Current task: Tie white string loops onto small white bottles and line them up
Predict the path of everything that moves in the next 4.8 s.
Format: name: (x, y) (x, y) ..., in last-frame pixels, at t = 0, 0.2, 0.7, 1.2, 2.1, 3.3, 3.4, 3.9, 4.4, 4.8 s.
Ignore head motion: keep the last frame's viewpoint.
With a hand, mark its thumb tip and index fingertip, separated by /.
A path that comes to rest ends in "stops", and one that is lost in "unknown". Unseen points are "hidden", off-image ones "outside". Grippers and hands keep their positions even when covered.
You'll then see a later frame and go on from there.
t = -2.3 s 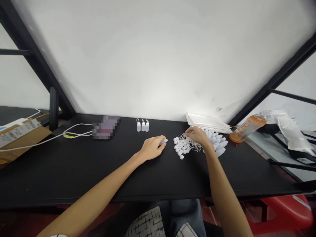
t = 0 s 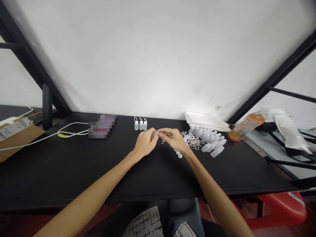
left hand: (157, 134)/(157, 137) (156, 135)/(157, 132) (156, 135)/(159, 132) (153, 134)/(158, 132) (155, 135)/(158, 130) (161, 137)/(163, 134) (161, 137)/(163, 135) (160, 136)/(163, 132) (159, 137)/(163, 136) (159, 138)/(162, 137)
right hand: (159, 134)/(156, 134) (158, 135)/(155, 134) (157, 138)/(153, 136) (157, 139)/(153, 138) (158, 137)/(156, 136) (162, 135)/(163, 134) (162, 136)/(163, 134) (163, 134)/(164, 133) (162, 139)/(161, 136) (161, 138)/(162, 136)

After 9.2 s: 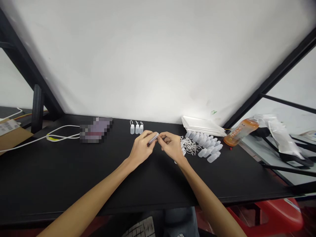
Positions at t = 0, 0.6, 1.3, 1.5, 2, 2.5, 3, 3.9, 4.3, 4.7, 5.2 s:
white string loop: hidden (162, 134) (161, 134) (161, 134) (161, 134) (161, 136) stops
left hand: (155, 139)/(159, 134) (157, 138)/(159, 130) (157, 139)/(160, 135) (157, 139)/(160, 136) (158, 136)/(160, 136) (160, 134)/(161, 140) (158, 134)/(160, 139) (156, 141)/(159, 137) (157, 140)/(162, 141) (156, 138)/(158, 130) (156, 138)/(159, 135)

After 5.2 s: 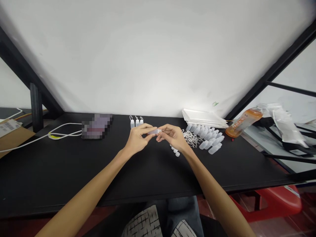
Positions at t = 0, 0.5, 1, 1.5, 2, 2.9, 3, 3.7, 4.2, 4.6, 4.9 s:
small translucent white bottle: (154, 132) (154, 132) (153, 134) (149, 130) (147, 133) (151, 137) stops
white string loop: (159, 132) (159, 133) (158, 133) (156, 123) (152, 123) (149, 127) stops
small white bottle cap: hidden hidden hidden (171, 137) (163, 143) (156, 135) (156, 135) (155, 139) stops
left hand: (156, 133)/(159, 129) (156, 133)/(159, 130) (156, 135)/(159, 133) (152, 133)/(152, 130) (151, 125)/(152, 130) (156, 130)/(148, 136) (156, 130)/(148, 136) stops
right hand: (158, 133)/(157, 131) (158, 134)/(158, 131) (158, 132)/(157, 129) (173, 137)/(174, 138) (163, 140)/(165, 142) (155, 136)/(154, 134) (155, 137)/(153, 135) (154, 135)/(156, 144) (153, 141)/(153, 137) (153, 135)/(158, 145) (153, 139)/(154, 139)

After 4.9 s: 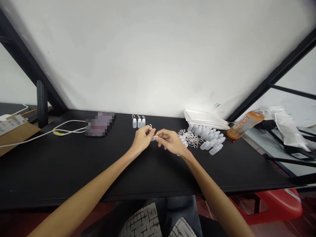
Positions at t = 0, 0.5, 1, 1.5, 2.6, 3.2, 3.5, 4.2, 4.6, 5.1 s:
small translucent white bottle: (152, 138) (153, 140) (152, 138) (153, 139) (153, 139) (156, 145) (156, 145) (154, 134) stops
white string loop: (150, 125) (151, 126) (150, 126) (151, 126) (152, 126) (160, 134) (160, 134) (162, 126) stops
small white bottle cap: (156, 138) (157, 139) (155, 138) (155, 138) (156, 139) (160, 145) (160, 145) (160, 134) stops
left hand: (156, 129)/(151, 136) (156, 130)/(152, 137) (156, 129)/(151, 136) (156, 129)/(152, 136) (157, 129)/(152, 137) (161, 136)/(156, 142) (162, 136)/(158, 142) (163, 131)/(163, 135) stops
right hand: (155, 137)/(155, 138) (156, 135)/(158, 142) (156, 137)/(156, 140) (156, 136)/(159, 142) (155, 137)/(159, 144) (161, 132)/(161, 131) (161, 133)/(162, 134) (166, 129)/(164, 129) stops

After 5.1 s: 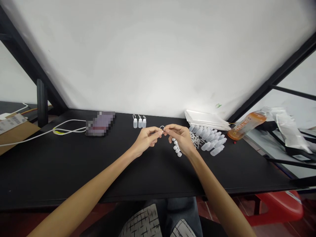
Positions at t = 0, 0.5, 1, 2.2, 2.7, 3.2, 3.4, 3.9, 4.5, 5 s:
small translucent white bottle: (155, 134) (154, 134) (154, 133) (150, 127) (147, 124) stops
white string loop: (162, 127) (160, 125) (160, 124) (151, 118) (149, 117) stops
small white bottle cap: (161, 133) (159, 131) (160, 129) (151, 122) (148, 120) stops
small translucent white bottle: (192, 128) (192, 128) (192, 128) (192, 128) (192, 128) (192, 128) (192, 128) (192, 128) (190, 128) (163, 130)
left hand: (166, 132)/(162, 137) (164, 129)/(162, 134) (163, 129)/(163, 133) (149, 131)/(142, 137) (152, 131)/(143, 137) (152, 132)/(143, 137) (154, 133)/(145, 139) (161, 144)/(154, 146) (163, 146)/(158, 147) (161, 135)/(157, 125)
right hand: (166, 130)/(164, 130) (164, 129)/(162, 129) (166, 127)/(162, 128) (154, 118)/(152, 118) (151, 118)/(148, 118) (150, 118)/(147, 115) (154, 118)/(150, 115) (197, 121)/(195, 119) (191, 125)/(190, 124) (168, 127)/(167, 127)

